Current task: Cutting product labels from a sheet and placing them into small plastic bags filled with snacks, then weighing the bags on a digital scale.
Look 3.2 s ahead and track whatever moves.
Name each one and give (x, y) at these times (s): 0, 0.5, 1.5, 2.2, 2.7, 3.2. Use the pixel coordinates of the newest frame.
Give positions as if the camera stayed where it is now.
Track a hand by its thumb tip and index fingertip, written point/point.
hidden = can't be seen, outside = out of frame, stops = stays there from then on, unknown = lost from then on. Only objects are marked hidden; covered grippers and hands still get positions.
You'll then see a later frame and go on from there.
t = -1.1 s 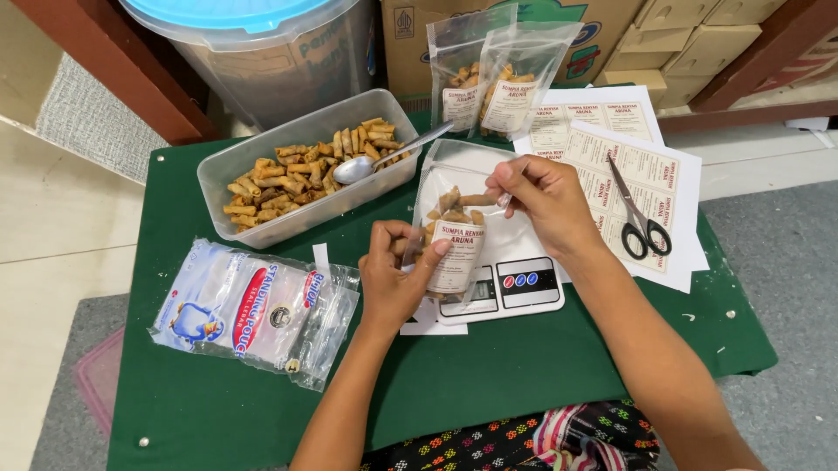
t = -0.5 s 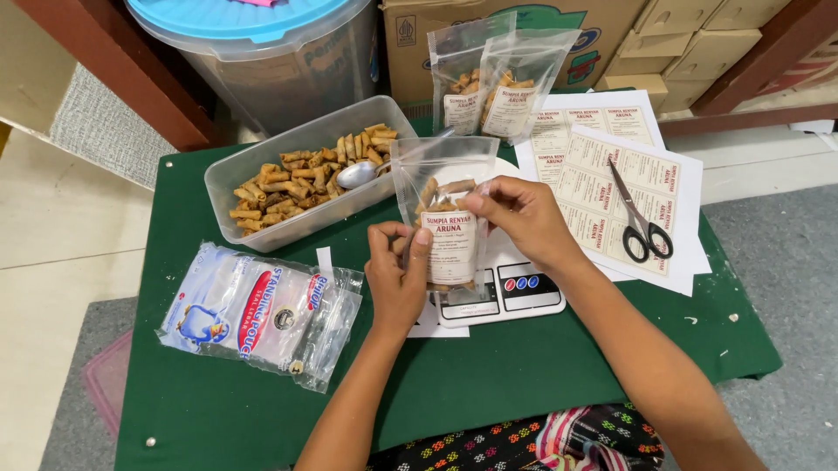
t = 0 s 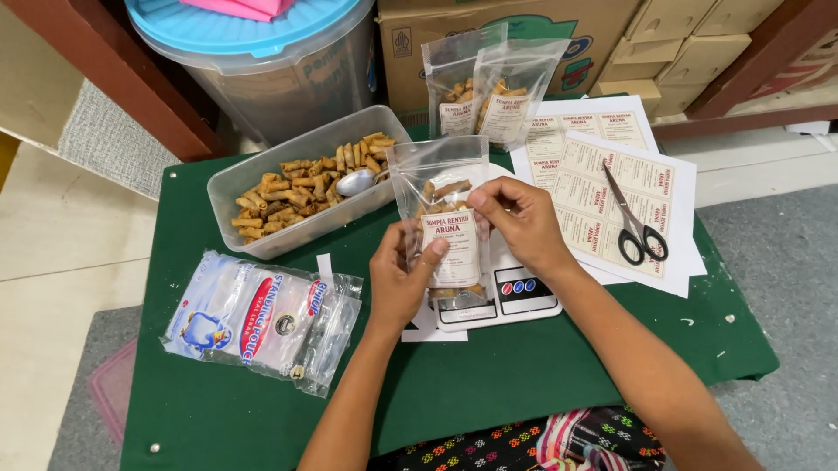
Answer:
labeled clear snack pouch: (444, 222) (438, 244) (497, 146) (496, 96) (481, 104) (481, 106)
left hand: (447, 241)/(426, 223) (393, 220)/(406, 238) (463, 176)/(448, 134) (466, 135)/(466, 86) (463, 144)/(455, 104) (457, 148)/(451, 110)
right hand: (472, 191)/(472, 208) (463, 206)/(460, 222) (535, 127)/(529, 132) (530, 79)/(527, 79) (514, 91)/(510, 86) (508, 102)/(519, 88)

